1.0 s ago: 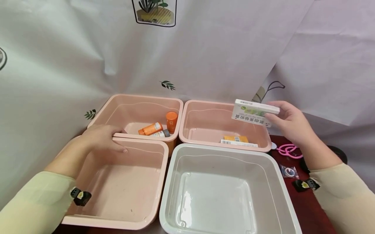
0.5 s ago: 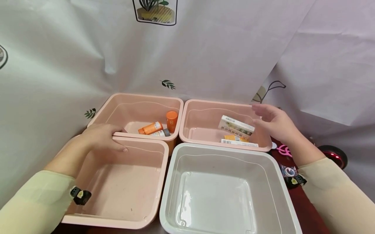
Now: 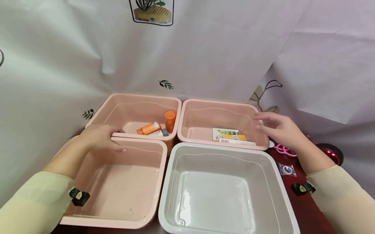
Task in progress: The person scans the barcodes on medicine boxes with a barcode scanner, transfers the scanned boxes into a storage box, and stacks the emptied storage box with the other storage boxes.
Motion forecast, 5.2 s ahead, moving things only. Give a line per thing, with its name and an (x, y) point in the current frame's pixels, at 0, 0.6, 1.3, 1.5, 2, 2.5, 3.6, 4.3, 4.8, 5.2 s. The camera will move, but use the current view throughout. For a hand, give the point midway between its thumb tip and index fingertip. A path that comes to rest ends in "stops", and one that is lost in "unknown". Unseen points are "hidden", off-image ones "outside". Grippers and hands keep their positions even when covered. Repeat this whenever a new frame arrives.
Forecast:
light gray plastic storage box: (224, 193) (224, 193) (227, 193) (231, 194) (244, 197) (256, 197) (285, 198) (211, 151) (132, 145) (108, 152)
left hand: (121, 144) (122, 135) (174, 142) (193, 151) (211, 156) (217, 155) (218, 126) (150, 79) (85, 86) (69, 92)
right hand: (255, 123) (257, 159) (260, 172) (264, 174) (274, 173) (291, 169) (352, 174) (299, 117) (206, 112) (183, 114)

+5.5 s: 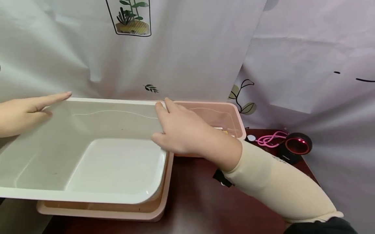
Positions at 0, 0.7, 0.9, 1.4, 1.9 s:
light gray plastic storage box: (91, 153) (101, 173) (103, 175) (109, 177) (111, 178)
left hand: (54, 99) (92, 129) (103, 139) (109, 142) (110, 145)
right hand: (154, 116) (138, 145) (131, 154) (138, 157) (139, 161)

